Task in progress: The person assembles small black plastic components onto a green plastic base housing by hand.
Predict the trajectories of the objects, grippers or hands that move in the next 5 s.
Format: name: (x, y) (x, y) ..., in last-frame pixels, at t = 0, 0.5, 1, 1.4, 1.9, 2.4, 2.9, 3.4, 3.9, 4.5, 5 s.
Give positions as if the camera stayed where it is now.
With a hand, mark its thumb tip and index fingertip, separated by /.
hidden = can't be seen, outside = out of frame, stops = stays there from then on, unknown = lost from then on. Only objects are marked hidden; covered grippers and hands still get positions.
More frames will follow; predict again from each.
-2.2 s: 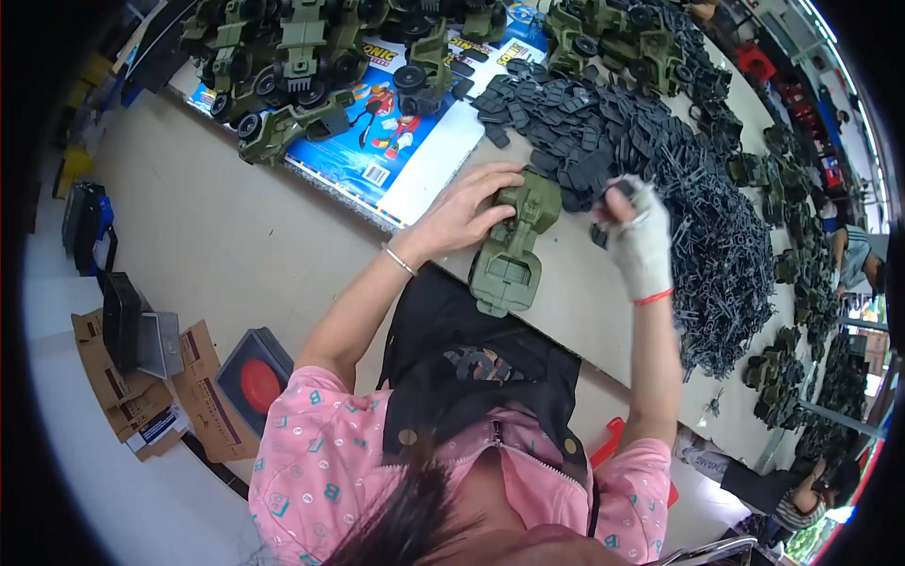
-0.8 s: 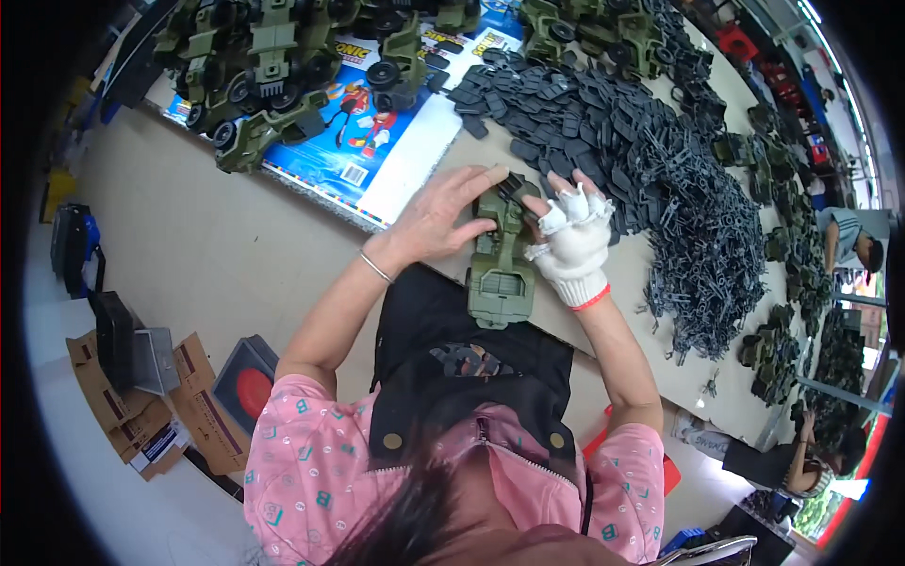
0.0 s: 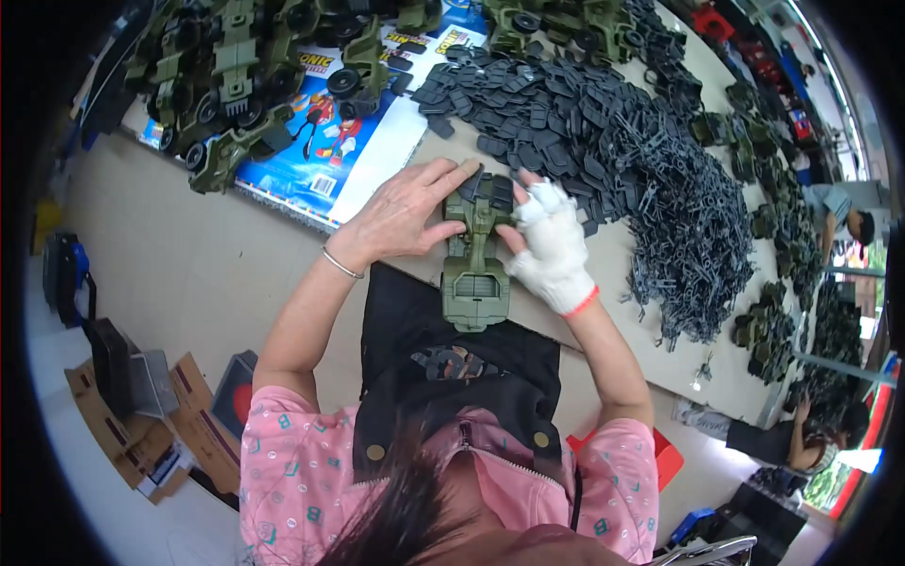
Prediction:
green toy jeep body: (477, 252) (490, 264) (490, 248) (505, 258) (532, 264) (534, 269) (531, 283) (513, 154) (602, 23) (598, 29) (598, 29)
green toy jeep body: hidden hidden hidden hidden hidden hidden hidden hidden outside (397, 0) outside
black plastic seat piece: (485, 188) (485, 203) (479, 188) (499, 198) (515, 207) (513, 211) (482, 155) (445, 95) hidden hidden hidden
thin black plastic toy gun: hidden hidden (657, 306) (626, 266) (604, 237) (536, 222) (510, 164) (479, 104) hidden hidden hidden
left hand: (454, 227)/(472, 172) (466, 250)/(462, 195) (473, 236)/(462, 186) (487, 243)/(480, 196) (506, 252)/(491, 202) (504, 252)/(492, 204) (505, 259)/(486, 211) (462, 144)/(415, 97) (343, 92)/(325, 74) (397, 9)/outside (302, 25)/(260, 14)
right hand: (510, 229)/(507, 192) (568, 252)/(574, 236) (652, 311)/(659, 300) (632, 282)/(639, 273) (596, 247)/(608, 232) (530, 242)/(552, 238) (461, 215)/(466, 174) (508, 226)/(552, 137) outside (504, 50)/(496, 27) (484, 116)/(483, 97)

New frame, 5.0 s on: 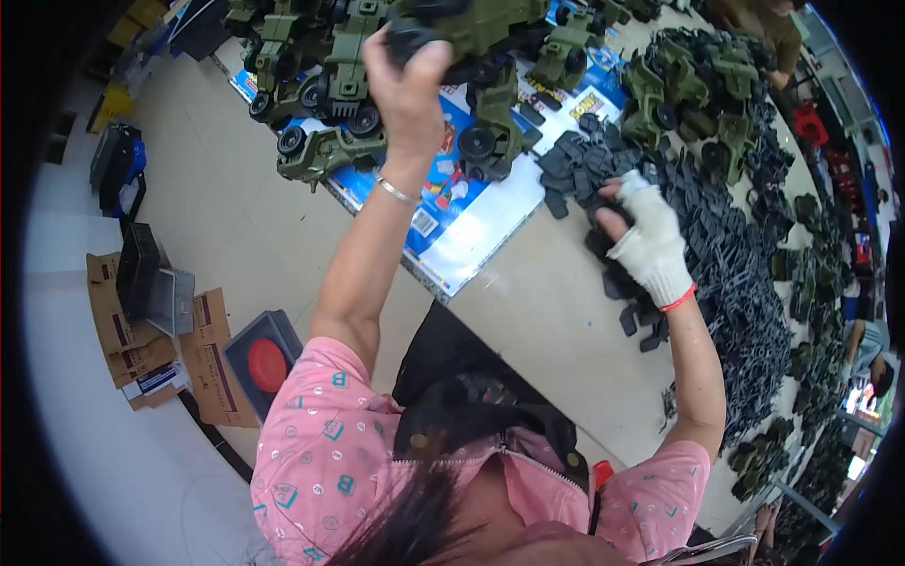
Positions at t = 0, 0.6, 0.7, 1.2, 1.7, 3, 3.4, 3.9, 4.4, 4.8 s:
green toy jeep body: (467, 25) (549, 279) (554, 287) (552, 278) (548, 289) (554, 289) (554, 289) (554, 289) (554, 289) (521, 288)
black plastic seat piece: hidden hidden hidden hidden hidden (643, 322) (697, 335) (631, 350) (636, 362) (631, 297)
left hand: (457, 60)/(406, 20) (523, 366)/(509, 310) (519, 364)/(509, 307) (543, 354)/(562, 301) (524, 343)/(554, 290) (632, 321)/(627, 309) (643, 309)/(685, 283) (624, 374)/(640, 344) (551, 338)/(559, 289) (474, 323)/(478, 315)
right hand: (602, 217)/(608, 196) (596, 246)/(603, 223) (633, 222)/(643, 218) (580, 355)/(592, 340) (635, 314)/(650, 298) (642, 342)/(645, 335) (694, 330)/(688, 328) (614, 366)/(635, 326) (639, 353)/(635, 348) (651, 291)/(636, 283)

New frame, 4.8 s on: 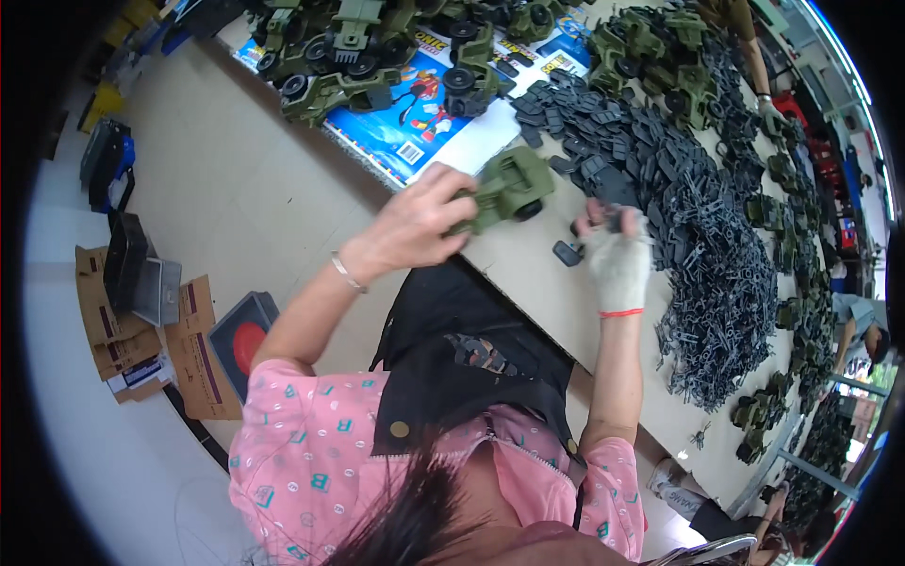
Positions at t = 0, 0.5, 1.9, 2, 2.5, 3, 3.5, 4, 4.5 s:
green toy jeep body: (502, 191) (528, 217) (549, 241) (541, 243) (565, 266) (576, 275) (577, 275) (573, 275) (566, 285)
black plastic seat piece: (611, 219) (608, 235) (565, 178) (565, 183) (566, 202) (574, 215) (577, 218) (572, 216) (577, 228)
thin black plastic toy gun: hidden hidden hidden hidden (660, 341) (669, 328) (649, 325) (625, 261) (595, 240)
left hand: (458, 234)/(462, 218) (481, 209)/(507, 176) (541, 214)/(555, 158) (526, 215)/(558, 168) (535, 232)/(557, 193) (545, 249)/(558, 205) (554, 251)/(562, 206) (557, 256)/(561, 210) (564, 261)/(566, 218)
right hand: (629, 210)/(614, 207) (613, 227)/(609, 224) (580, 205)/(590, 198) (577, 197)/(590, 186) (655, 356)/(670, 351) (668, 336)/(671, 336) (643, 339)/(659, 331) (617, 275)/(634, 264) (586, 247)/(609, 242)

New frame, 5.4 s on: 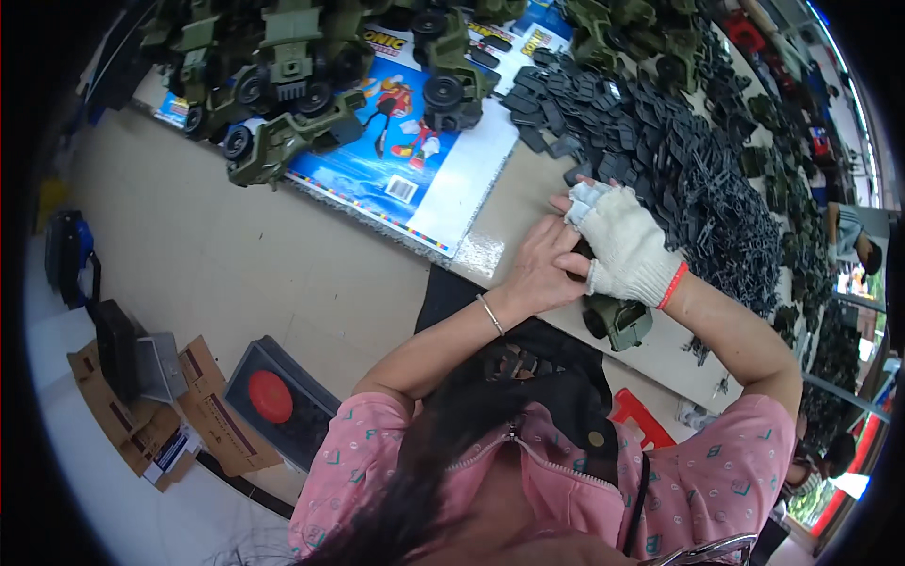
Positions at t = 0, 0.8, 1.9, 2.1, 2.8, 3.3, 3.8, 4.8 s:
green toy jeep body: (608, 297) outside hidden hidden hidden hidden hidden hidden
green toy jeep body: hidden hidden outside (584, 33) (516, 197) (569, 265) (582, 258) (577, 280)
left hand: (591, 269)/(591, 220) outside outside (585, 14)/(577, 0) (513, 198)/(507, 167) (534, 273)/(544, 234) (567, 289)/(558, 240) (562, 257)/(595, 218)
right hand: (564, 258)/(560, 200) (617, 252)/(623, 238) (551, 364)/(560, 350) (529, 377)/(535, 358) (489, 411)/(490, 389) (640, 362)/(645, 357) (653, 279)/(661, 265) (648, 330)/(655, 322)

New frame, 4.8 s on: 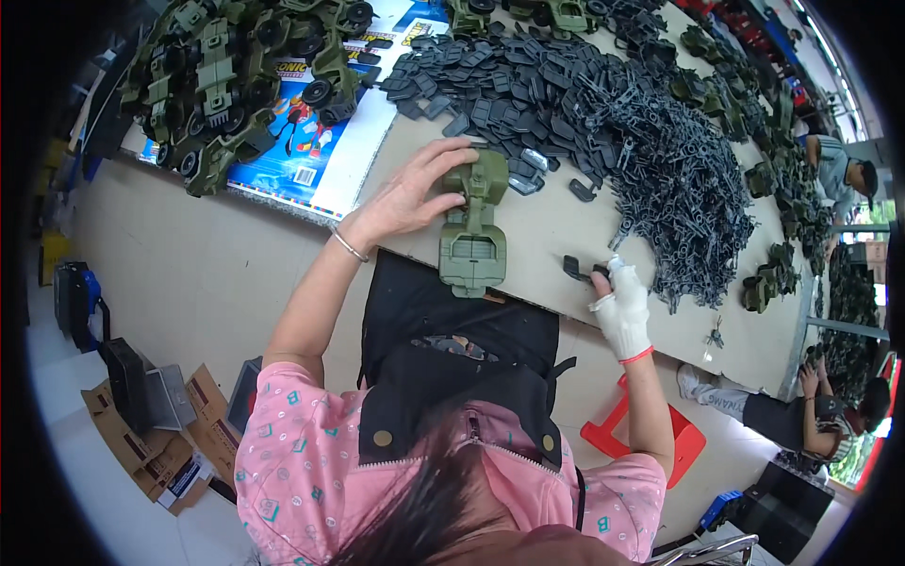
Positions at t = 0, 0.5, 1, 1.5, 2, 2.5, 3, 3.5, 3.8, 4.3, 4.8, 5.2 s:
green toy jeep body: (474, 222) (485, 237) (490, 231) (492, 230) (507, 238) (514, 246) (519, 247) (517, 248) (521, 249) (510, 265) (493, 234) (499, 156)
black plastic seat piece: (597, 273) (544, 182) (505, 161) (496, 164) (494, 177) (494, 183) (500, 185) (501, 192) (503, 195) (492, 163) (480, 127) (470, 98)
thin black plastic toy gun: hidden hidden hidden hidden (638, 234) (578, 242) (528, 202) (527, 210) (531, 218) (527, 186) (521, 149) (515, 117)
left hand: (454, 203)/(475, 156) (471, 212)/(489, 174) (474, 209)/(481, 166) (476, 213)/(459, 137) (480, 224)/(487, 168) (488, 227)/(481, 170) (497, 231)/(484, 175) (500, 231)/(488, 177) (502, 240)/(490, 184) (506, 257)/(499, 206) (498, 236)/(474, 179) (465, 174)/(420, 103)
right hand: (595, 278)/(601, 268) (535, 184)/(533, 179) (515, 168)/(532, 157) (510, 196)/(520, 179) (623, 232)/(646, 235) (589, 238)/(581, 234) (541, 196)/(537, 194) (532, 213)/(537, 212) (547, 184)/(554, 179) (477, 221)/(479, 181) (465, 209)/(481, 147) (519, 231)/(549, 156)

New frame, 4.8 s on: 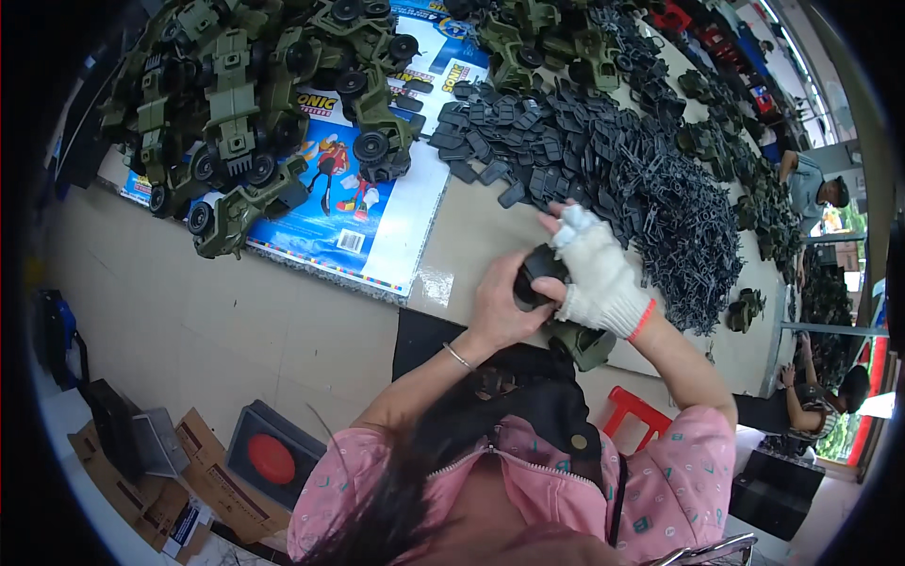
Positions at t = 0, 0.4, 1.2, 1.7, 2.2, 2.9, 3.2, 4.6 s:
green toy jeep body: (566, 314) (574, 244) (563, 37) hidden hidden hidden hidden hidden
green toy jeep body: (379, 130) (379, 130) (379, 130) (380, 149) (495, 282) (500, 258) (502, 284) (533, 295)
black plastic seat piece: (551, 209) (547, 181) hidden hidden hidden hidden hidden hidden
black plastic seat piece: hidden hidden hidden hidden (478, 167) (512, 175) (545, 245) (529, 234)
thin black plastic toy gun: (586, 233) (588, 206) hidden hidden hidden hidden hidden hidden
left hand: (549, 303)/(529, 250) (539, 257)/(506, 187) (448, 229)/(438, 210) (390, 207)/(351, 149) (440, 291)/(449, 234) (449, 268)/(427, 201) (478, 279)/(480, 213) (513, 273)/(492, 201)
right hand: (537, 290)/(547, 227) (583, 308)/(608, 238) (567, 87)/(573, 69) (554, 144)/(551, 132) (502, 187)/(493, 179) (515, 183)/(514, 173) (557, 256)/(542, 248) (554, 247)/(556, 225)

